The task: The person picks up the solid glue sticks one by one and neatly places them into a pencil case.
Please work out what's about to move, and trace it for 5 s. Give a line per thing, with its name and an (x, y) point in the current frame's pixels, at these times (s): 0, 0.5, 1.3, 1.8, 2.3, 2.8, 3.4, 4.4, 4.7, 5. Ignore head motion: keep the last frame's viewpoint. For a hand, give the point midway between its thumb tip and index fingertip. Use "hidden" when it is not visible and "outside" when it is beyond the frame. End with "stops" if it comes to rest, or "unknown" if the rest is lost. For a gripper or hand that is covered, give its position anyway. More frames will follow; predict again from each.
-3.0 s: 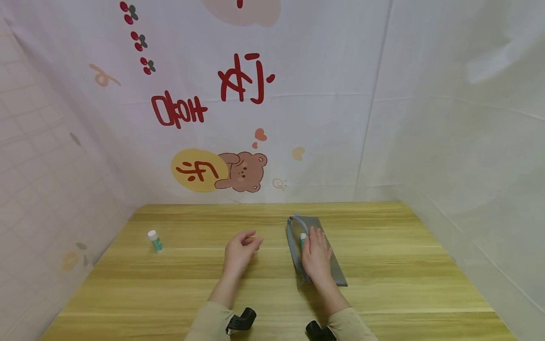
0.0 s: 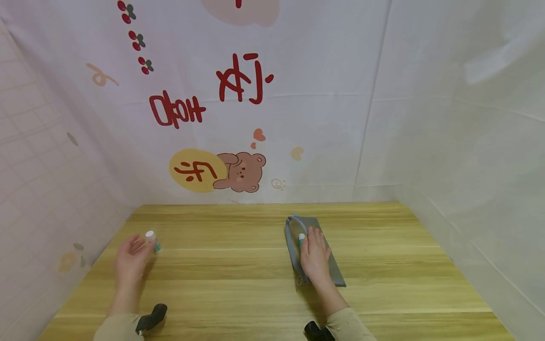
green glue stick with white cap: (153, 242) (154, 242) (154, 243) (159, 244) (170, 244) (187, 244) (207, 244) (247, 240) (260, 240) (272, 242)
left hand: (143, 239) (149, 238) (148, 239) (154, 241) (166, 240) (182, 239) (204, 238) (245, 233) (258, 233) (271, 234)

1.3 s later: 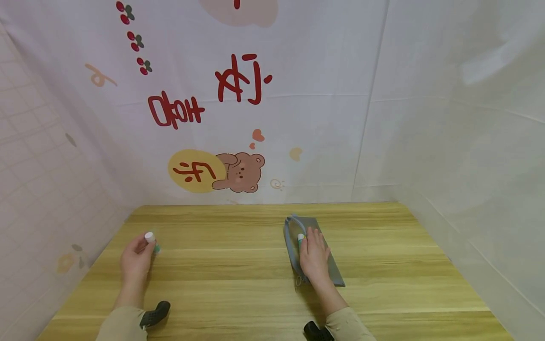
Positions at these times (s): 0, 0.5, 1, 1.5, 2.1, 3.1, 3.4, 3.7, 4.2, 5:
green glue stick with white cap: (153, 243) (158, 245) (169, 245) (186, 245) (206, 244) (246, 240) (259, 240) (271, 242) (285, 244) (296, 247)
left hand: (147, 240) (153, 242) (165, 241) (181, 239) (203, 238) (244, 233) (257, 233) (270, 235) (285, 236) (293, 241)

